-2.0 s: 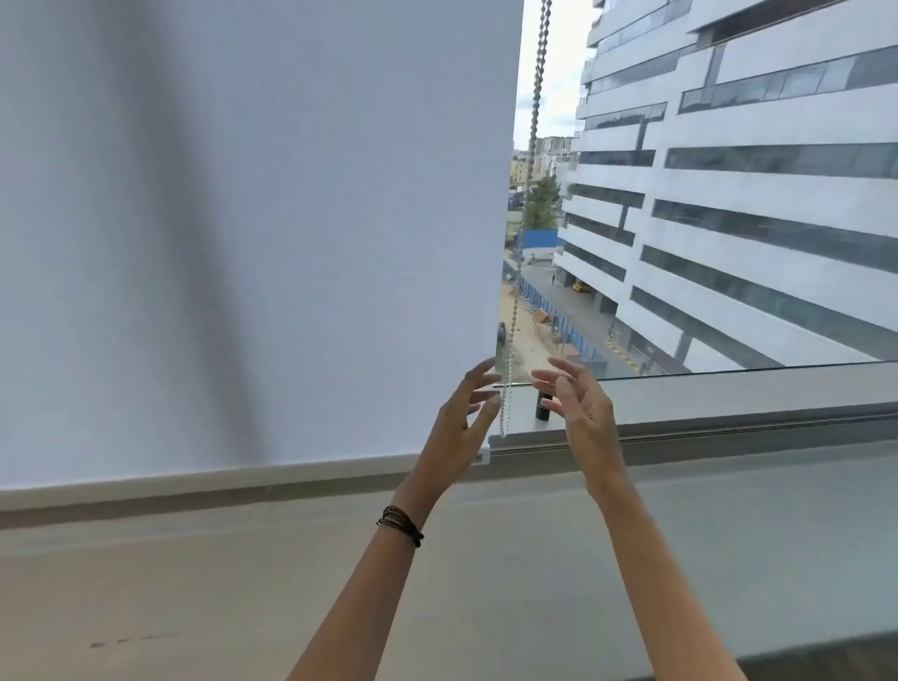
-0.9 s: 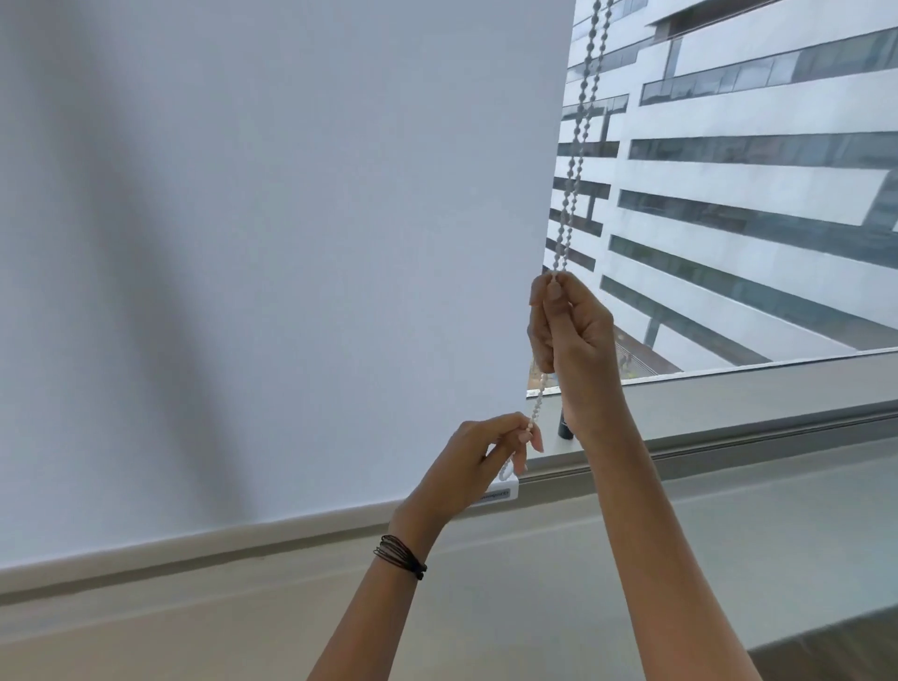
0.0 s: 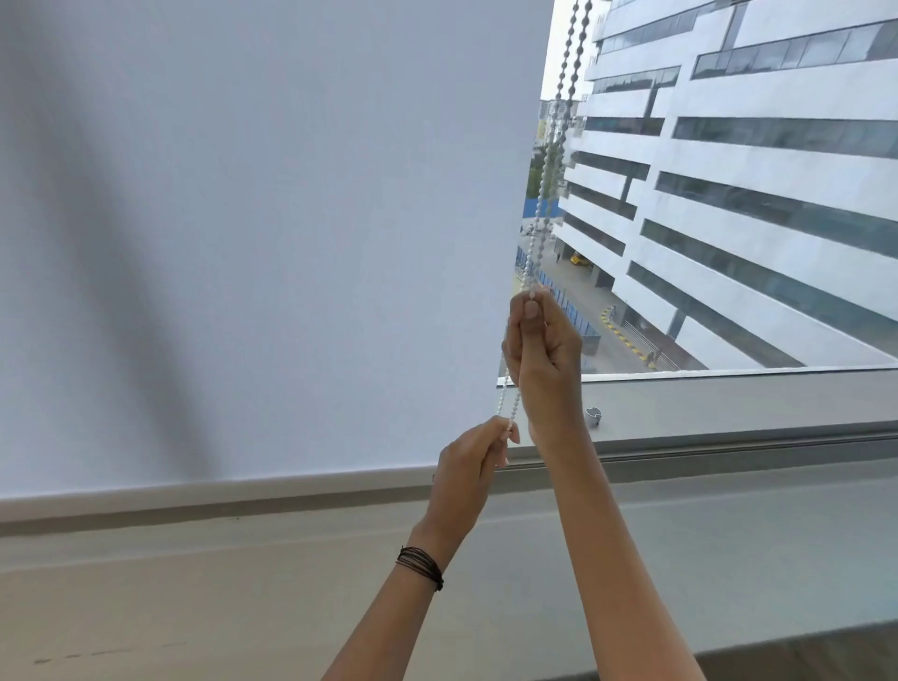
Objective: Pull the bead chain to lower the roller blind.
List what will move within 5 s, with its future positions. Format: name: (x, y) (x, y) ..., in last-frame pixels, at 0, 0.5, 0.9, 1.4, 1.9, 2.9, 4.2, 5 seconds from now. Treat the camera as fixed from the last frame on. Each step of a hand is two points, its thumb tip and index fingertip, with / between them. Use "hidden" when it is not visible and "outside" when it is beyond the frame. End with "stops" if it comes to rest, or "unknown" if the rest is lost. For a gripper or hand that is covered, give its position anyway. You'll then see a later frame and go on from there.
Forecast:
white bead chain: (542, 225) (560, 240) (584, 259) (626, 289) (653, 212) (495, 228) (485, 282) (519, 292)
white roller blind: (260, 246) (265, 240) (259, 264) (259, 264) (259, 264) (259, 264) (236, 250) (211, 229)
left hand: (499, 428)/(510, 442) (505, 468)/(517, 474) (514, 352)/(532, 341) (665, 225)/(685, 188) (686, 254)/(734, 269) (495, 251)/(524, 276) (470, 395)/(489, 417) (493, 402)/(506, 415)
right hand: (523, 301)/(512, 327) (535, 359)/(534, 392) (560, 378)/(556, 413) (641, 393)/(628, 386) (629, 421)/(633, 413) (494, 403)/(475, 399) (518, 460)/(487, 454) (548, 200)/(517, 223)

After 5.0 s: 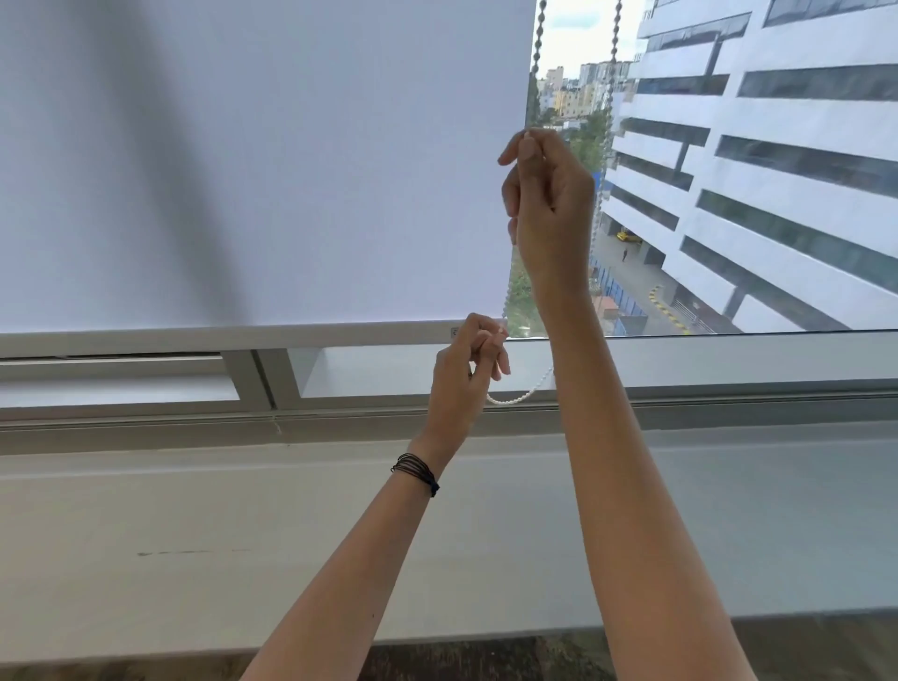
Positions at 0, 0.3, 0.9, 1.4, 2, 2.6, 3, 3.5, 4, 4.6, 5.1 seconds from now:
white bead chain: (516, 232) (523, 244) (519, 224) (528, 171) (524, 151) (501, 165) (505, 161) (519, 159) (524, 93) (532, 38) (560, 30)
white roller blind: (260, 171) (260, 171) (260, 171) (260, 171) (250, 98) (244, 89) (227, 66) (165, 21) outside stops
left hand: (495, 331)/(503, 339) (495, 341)/(506, 345) (503, 317)/(507, 313) (521, 36)/(564, 41) (513, 79)/(541, 105) (493, 205)/(515, 224) (491, 254)/(513, 270) (503, 285)/(526, 301) (510, 169)/(529, 176) (518, 112)/(530, 99) (540, 130)/(523, 131)
right hand: (530, 142)/(503, 162) (538, 146)/(518, 173) (522, 150)/(506, 177) (518, 153)/(507, 186) (507, 181)/(494, 182) (491, 289)/(474, 294) (490, 326)/(479, 337) (496, 360)/(488, 379) (574, 150)/(537, 147) outside outside

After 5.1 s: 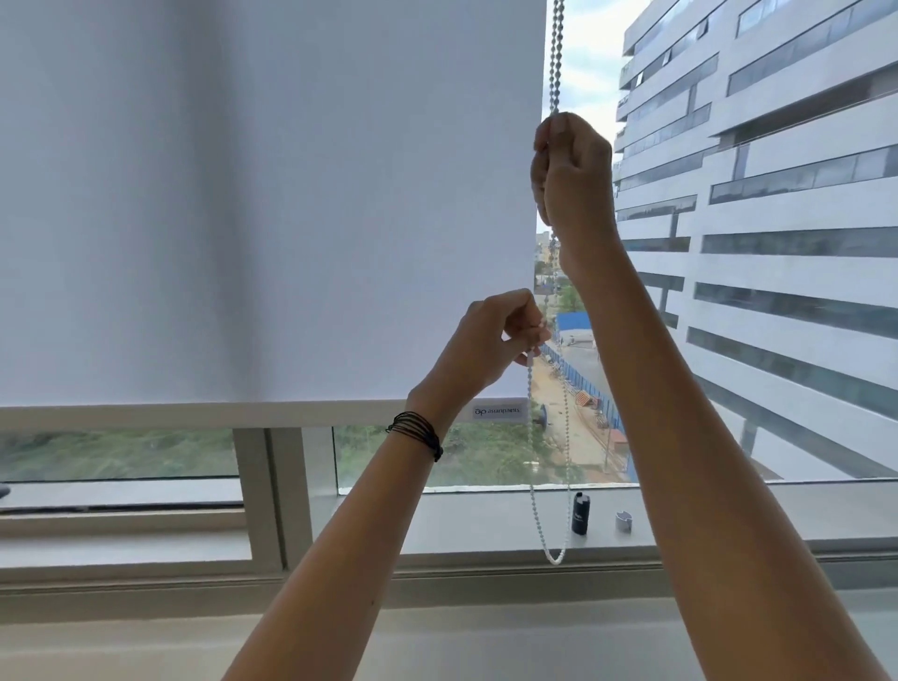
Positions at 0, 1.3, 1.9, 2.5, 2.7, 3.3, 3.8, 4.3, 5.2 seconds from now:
white bead chain: (551, 274) (518, 276) (545, 242) (577, 140) (564, 152) (568, 143) (564, 184) (534, 195) (527, 219)
white roller blind: (267, 213) (282, 173) (245, 39) (245, 39) (245, 39) (245, 39) (243, 26) (245, 4) outside
left hand: (542, 331)/(529, 334) (496, 464)/(493, 467) (524, 248)/(533, 235) (563, 164)/(579, 190) (552, 172)/(567, 201) (563, 170)/(565, 210) (557, 232)/(549, 266) (529, 340)/(522, 366) (533, 139)/(552, 123)
right hand: (559, 127)/(535, 151) (513, 335)/(500, 356) (540, 336)/(531, 365) (639, 133)/(597, 134) (610, 23)/(602, 2) outside (568, 65)/(544, 78) (530, 225)/(514, 237) (516, 257)/(504, 280)

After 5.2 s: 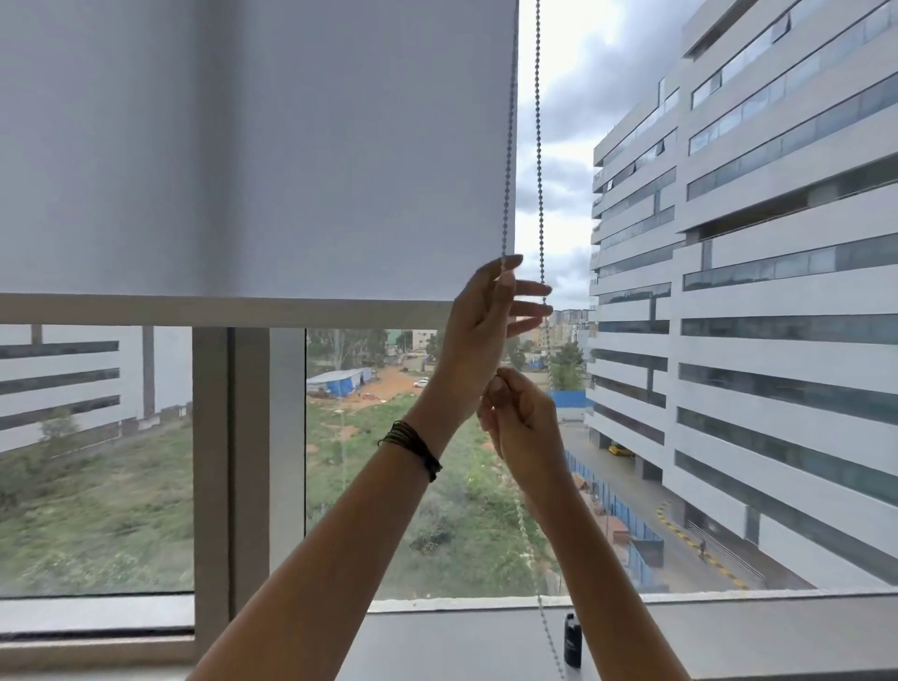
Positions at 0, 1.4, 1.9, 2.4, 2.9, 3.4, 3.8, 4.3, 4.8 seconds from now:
white bead chain: (501, 344) (489, 344) (506, 386) (486, 393) (493, 358) (499, 344) (523, 247) (531, 198) (518, 236)
white roller blind: (258, 163) (282, 150) (263, 150) (263, 150) (270, 152) outside outside outside outside
left hand: (504, 277)/(521, 262) (479, 462)/(500, 471) (495, 467)/(513, 489) (470, 471)/(485, 493) (469, 534)/(484, 560) (465, 359)/(487, 351) (519, 180)/(523, 159) (537, 127)/(563, 134) (516, 202)/(541, 212)
right hand: (492, 377)/(480, 401) (476, 542)/(469, 561) (506, 301)/(486, 286) (488, 282)/(467, 295) (485, 371)/(468, 385) (491, 375)/(474, 390) (521, 259)/(487, 270) (541, 185)/(520, 212) (520, 269)/(510, 301)

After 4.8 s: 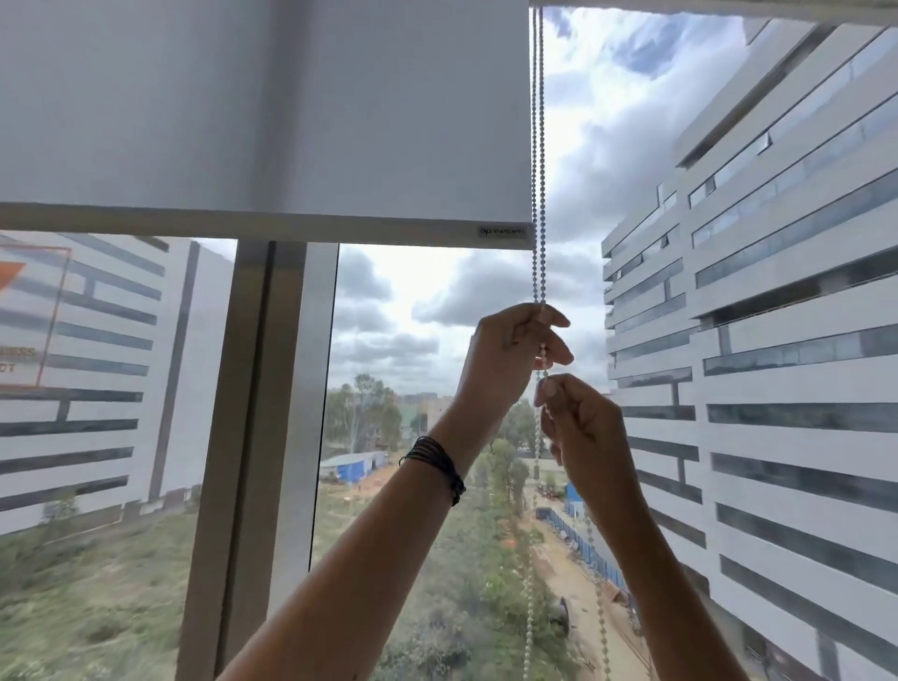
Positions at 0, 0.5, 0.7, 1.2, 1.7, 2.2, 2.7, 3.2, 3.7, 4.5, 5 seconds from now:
white bead chain: (540, 351) (521, 391) (519, 417) (513, 435) (521, 348) (506, 249) (519, 236) (512, 297) (503, 359) (500, 424) (484, 499)
white roller blind: (264, 121) (286, 129) (302, 145) (292, 140) (292, 140) (292, 140) outside (249, 24) (286, 65) hidden hidden
left hand: (537, 318)/(563, 328) (521, 477)/(540, 489) (513, 515)/(531, 527) (520, 491)/(532, 487) (516, 305)/(529, 295) (511, 226)/(530, 231) (506, 255)/(528, 275) (504, 322)/(521, 344) (491, 437)/(506, 459) (483, 602)/(494, 629) (466, 606)/(479, 634)
right hand: (544, 383)/(534, 416) (519, 536)/(517, 562) (513, 574)/(510, 598) (512, 534)/(489, 546) (520, 340)/(494, 346) (503, 312)/(486, 323) (511, 342)/(501, 365) (504, 405)/(499, 433) (495, 519)/(488, 543) outside (498, 532)/(476, 521)

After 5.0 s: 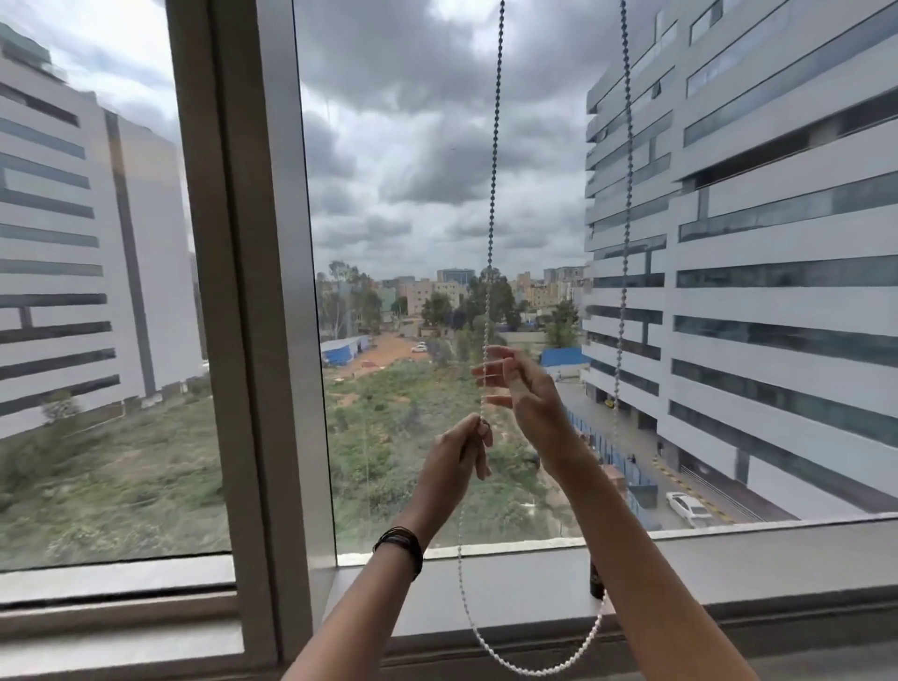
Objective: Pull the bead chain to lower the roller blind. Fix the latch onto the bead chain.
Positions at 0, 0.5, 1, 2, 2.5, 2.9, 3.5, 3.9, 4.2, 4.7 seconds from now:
white bead chain: (487, 337) (485, 321) (496, 325) (504, 396) (496, 391) (517, 409) (536, 426) (549, 433) (558, 433) (539, 439)
left hand: (475, 426)/(489, 444) (467, 441)/(475, 464) (474, 507)/(480, 526) (503, 292)/(517, 309) (488, 423)/(499, 437) (507, 472)/(518, 490) (529, 493)/(545, 510) (556, 568)/(572, 580) (571, 578)/(582, 593) (569, 586)/(585, 603)
right hand: (503, 362)/(482, 354) (485, 278)/(462, 291) (491, 374)/(474, 394) (500, 386)/(484, 409) (486, 500)/(475, 527) (510, 545)/(501, 572) (554, 589)/(545, 583) (566, 615)/(562, 610) (596, 610)/(594, 604) (636, 605)/(612, 591)

